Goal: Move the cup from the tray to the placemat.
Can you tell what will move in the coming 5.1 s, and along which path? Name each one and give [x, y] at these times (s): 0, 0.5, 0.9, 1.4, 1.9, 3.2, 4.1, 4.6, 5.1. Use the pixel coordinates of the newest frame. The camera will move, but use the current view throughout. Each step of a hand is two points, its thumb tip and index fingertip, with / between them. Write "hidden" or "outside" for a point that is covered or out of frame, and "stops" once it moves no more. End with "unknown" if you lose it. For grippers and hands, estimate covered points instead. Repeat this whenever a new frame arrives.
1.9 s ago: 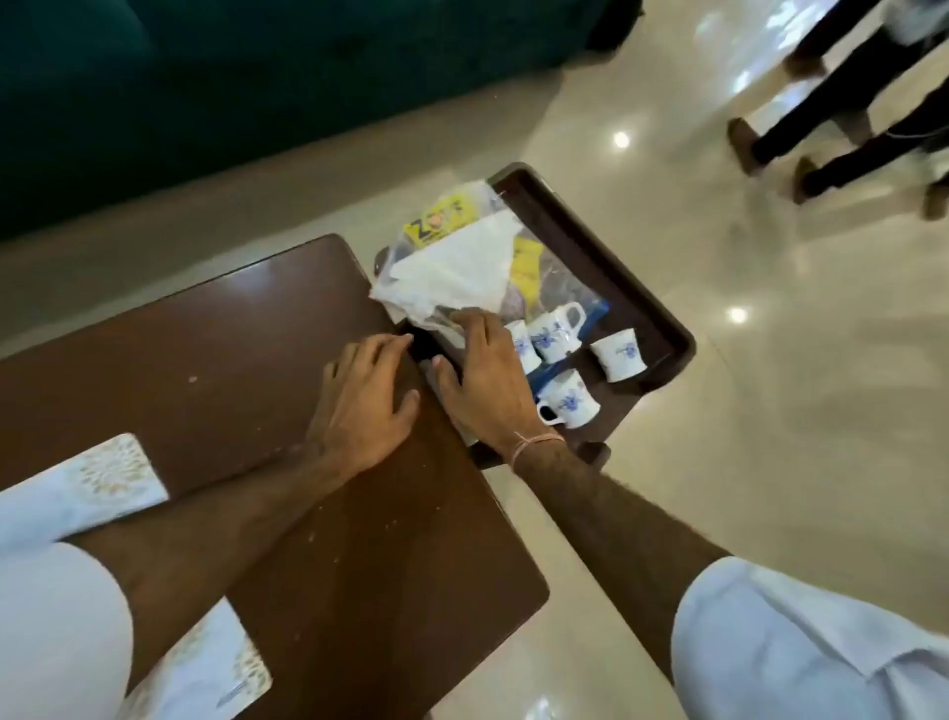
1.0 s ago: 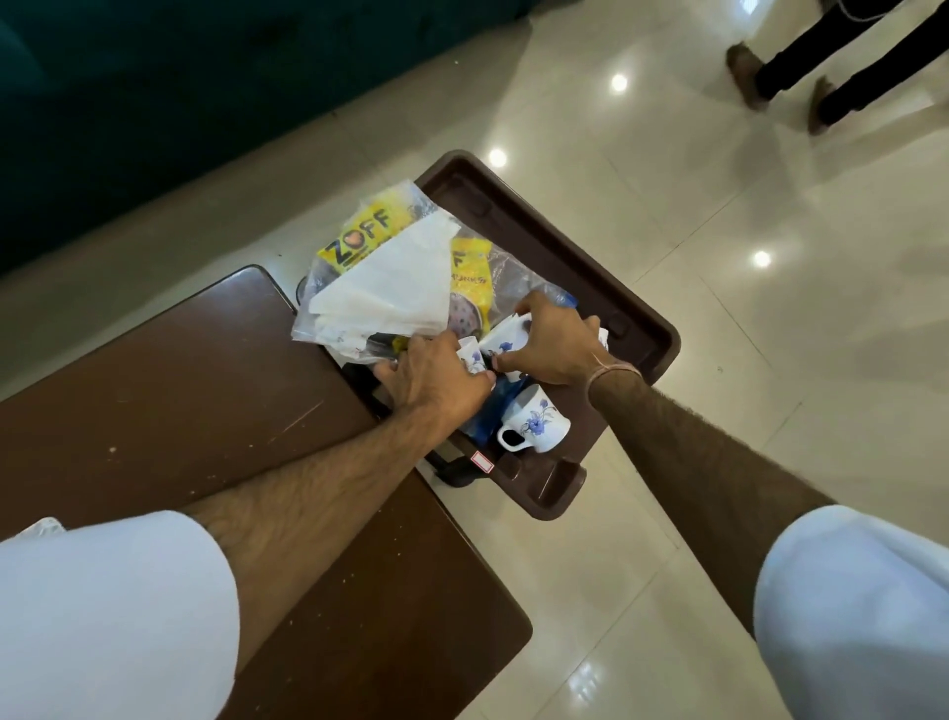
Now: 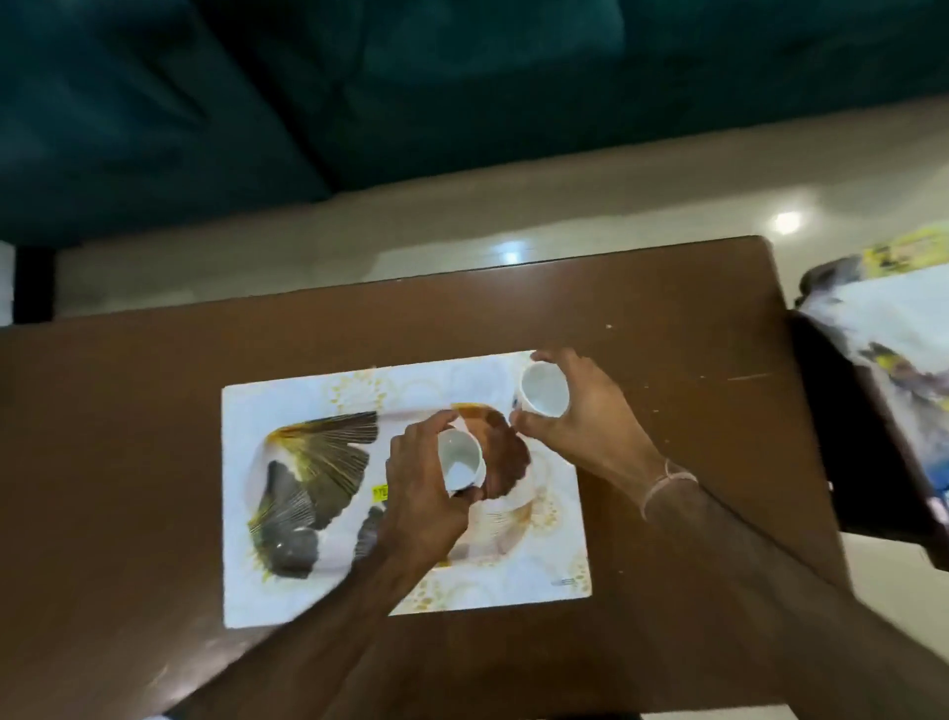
white cup with blue flowers: [460, 460] [365, 514] [362, 514] [361, 525] stops
white cup with blue flowers: [541, 392] [379, 431] [356, 443] [346, 470] [357, 466] stops
white cup with blue flowers: hidden hidden hidden hidden hidden outside [762, 426] [473, 481] [442, 517]
white cup with blue flowers: hidden hidden hidden hidden hidden outside [905, 392] [513, 402] [432, 444]
left hand: [484, 488]/[453, 419] [395, 542]/[357, 475] [387, 545]/[347, 492] [388, 556]/[338, 499] [365, 426]/[352, 385] outside [826, 437]/[760, 390] [506, 470]/[452, 466] [458, 508]/[438, 507]
right hand: [507, 416]/[535, 353] [352, 442]/[398, 407] [316, 424]/[405, 410] [314, 421]/[388, 444] [394, 388]/[415, 384] outside [897, 387]/[941, 364] [473, 430]/[512, 374] [400, 484]/[432, 422]

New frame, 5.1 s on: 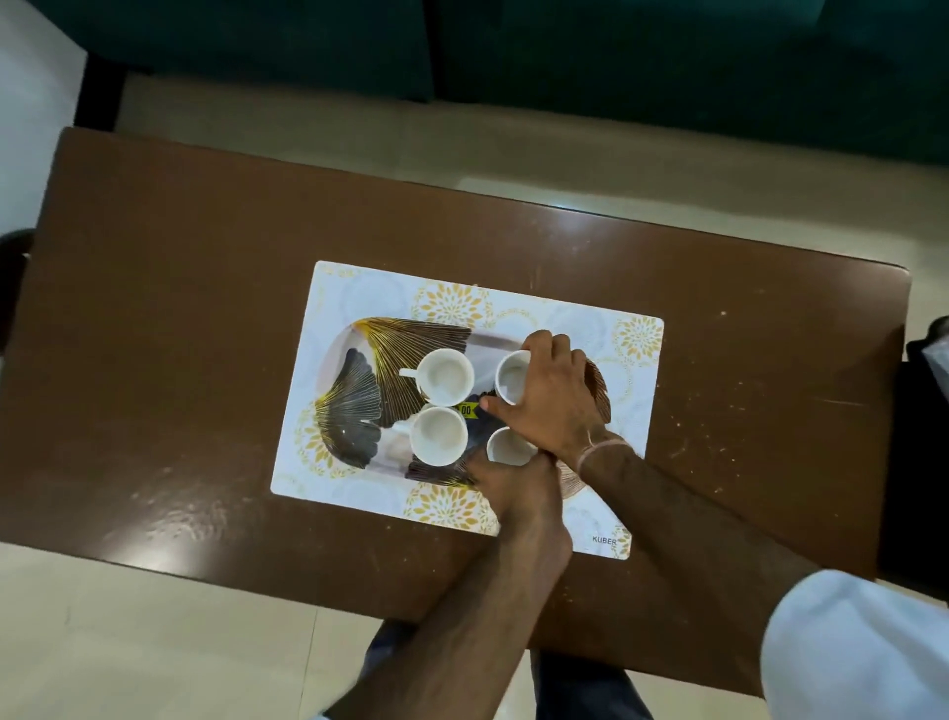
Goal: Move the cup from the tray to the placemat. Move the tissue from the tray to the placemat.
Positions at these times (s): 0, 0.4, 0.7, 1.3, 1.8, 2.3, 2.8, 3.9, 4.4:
white cup with blue flowers: [512, 448] [512, 443] [513, 442] [487, 441] stops
white cup with blue flowers: [516, 377] [520, 383] [520, 382] [501, 381] [496, 377] stops
left hand: [539, 444]/[511, 438] [547, 460]/[503, 423] [474, 464]/[459, 425] [433, 406]/[453, 384] [426, 399]/[444, 380] [460, 402]/[456, 367] [669, 371]/[672, 342] outside outside
right hand: [482, 405]/[526, 355] [502, 421]/[531, 355] [521, 440]/[518, 397] [491, 420]/[490, 400] [481, 413]/[482, 393] [485, 411]/[502, 375] [708, 393]/[719, 379] outside outside

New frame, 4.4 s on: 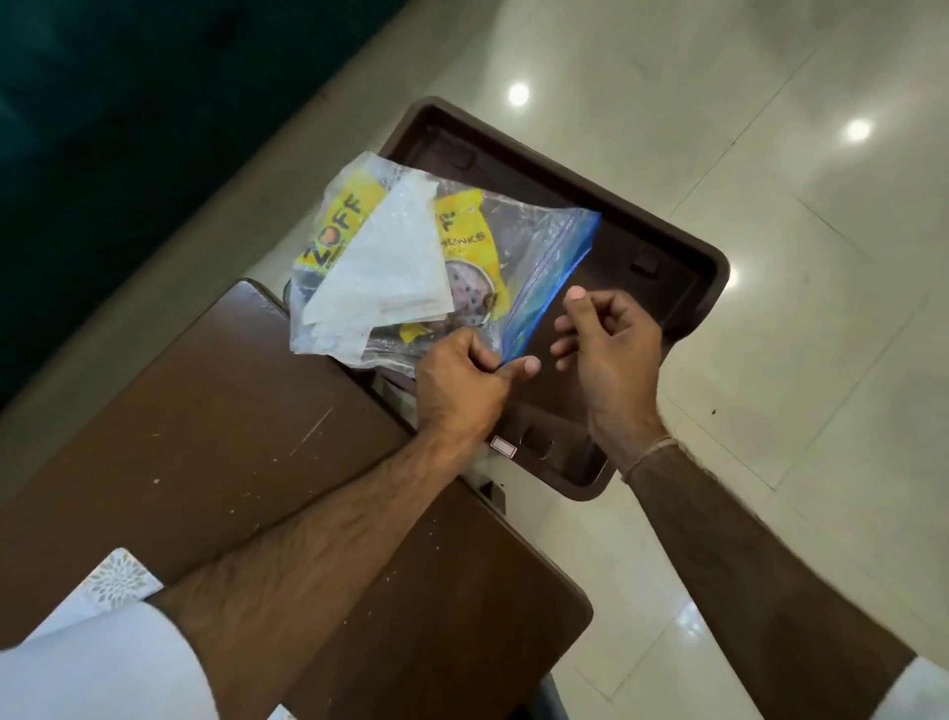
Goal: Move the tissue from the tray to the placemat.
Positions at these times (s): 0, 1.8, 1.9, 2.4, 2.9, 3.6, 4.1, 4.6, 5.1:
folded white tissue: [389, 264] [503, 314] [538, 339] [666, 363] [474, 372] [246, 598] outside outside outside
clear zip bag with blue seal: [437, 270] [424, 283] [429, 285] [434, 290] [441, 284] stops
left hand: [535, 358]/[488, 372] [462, 321]/[457, 356] [460, 325]/[457, 357] [450, 320]/[443, 352] [432, 445]/[403, 410] [174, 659]/[148, 657] outside outside outside
right hand: [577, 289]/[567, 310] [494, 325]/[485, 314] [544, 357]/[529, 341] [688, 375]/[661, 336] [468, 422]/[470, 362] [184, 625]/[198, 603] outside/[85, 703] outside outside

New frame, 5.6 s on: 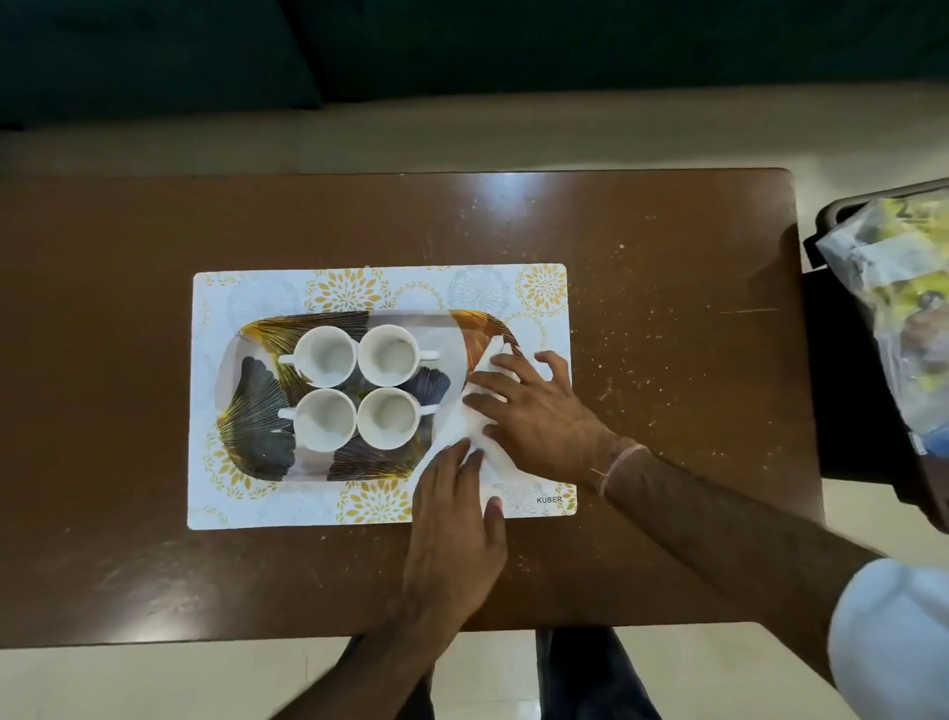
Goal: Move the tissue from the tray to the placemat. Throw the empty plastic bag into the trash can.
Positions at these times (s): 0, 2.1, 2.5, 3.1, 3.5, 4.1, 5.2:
folded white tissue: [477, 430] hidden hidden hidden hidden [471, 365] [471, 365]
clear zip bag with blue seal: [897, 304] [936, 320] [905, 330] [873, 266] [911, 227] outside hidden
yellow Zoff snack bag: [922, 319] hidden outside outside outside outside hidden
yellow Zoff snack bag: [912, 223] hidden outside outside outside hidden hidden
left hand: [499, 494]/[480, 447] [946, 278]/[928, 211] [872, 314]/[904, 245] [867, 207]/[798, 172] [911, 238]/[945, 229] outside unknown

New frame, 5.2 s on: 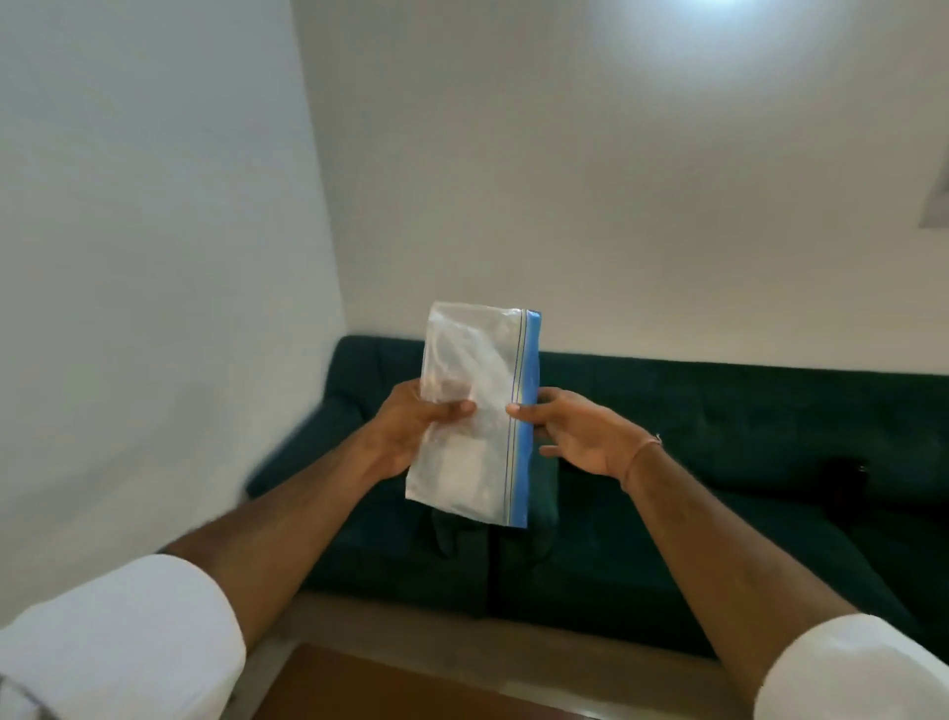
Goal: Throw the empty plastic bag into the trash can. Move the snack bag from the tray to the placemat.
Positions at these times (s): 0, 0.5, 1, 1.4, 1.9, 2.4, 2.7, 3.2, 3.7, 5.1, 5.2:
clear zip bag with blue seal: [474, 416] [278, 516] [131, 686] outside outside outside outside outside hidden hidden hidden
left hand: [474, 411]/[471, 394] [200, 493]/[234, 492] outside/[94, 680] outside outside outside/[50, 719] [52, 606]/[64, 588] [210, 495]/[216, 473] [474, 500]/[478, 469] outside outside
right hand: [504, 416]/[512, 401] [325, 491]/[301, 487] [137, 655]/[116, 655] outside outside [74, 711]/[85, 694] [86, 588]/[99, 569] [264, 483]/[281, 464] [543, 499]/[555, 472] outside outside

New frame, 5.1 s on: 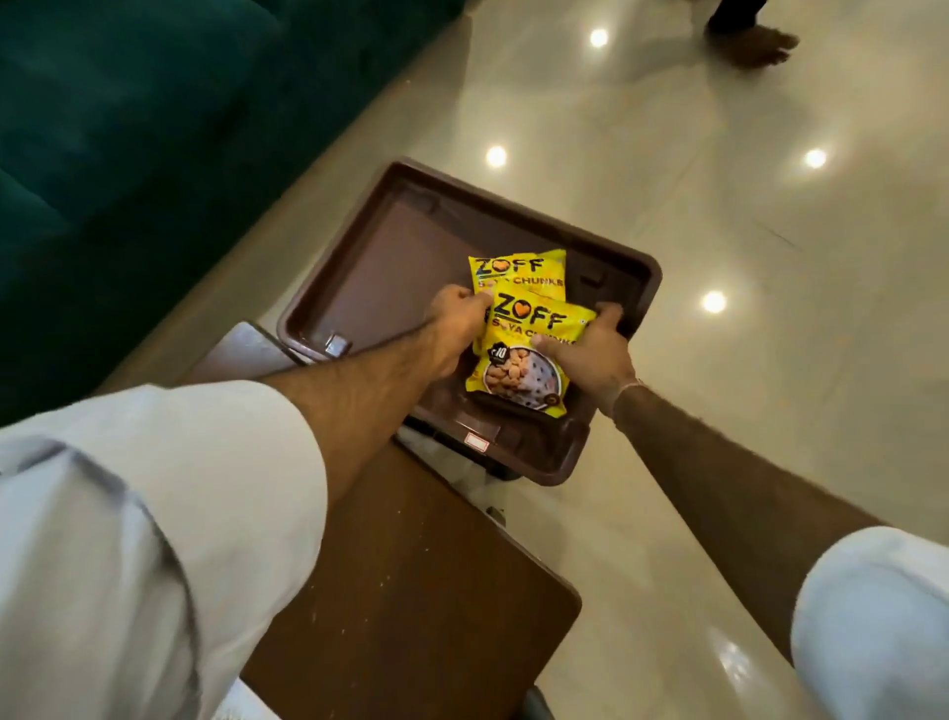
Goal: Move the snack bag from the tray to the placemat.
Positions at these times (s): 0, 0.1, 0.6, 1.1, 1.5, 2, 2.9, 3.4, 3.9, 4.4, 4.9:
yellow Zoff snack bag: [526, 353] [527, 349] [505, 344] [236, 466] [63, 712] outside outside outside outside outside outside
yellow Zoff snack bag: [516, 285] [518, 277] [444, 287] [106, 502] outside outside outside outside outside outside outside
left hand: [487, 291]/[483, 309] [495, 286]/[492, 305] [441, 310]/[459, 308] [136, 488]/[171, 473] outside outside outside outside outside outside outside
right hand: [534, 339]/[589, 312] [535, 336]/[585, 317] [518, 322]/[520, 306] [221, 422]/[236, 410] [21, 681]/[80, 641] outside outside/[120, 662] outside/[118, 718] outside/[125, 678] outside outside

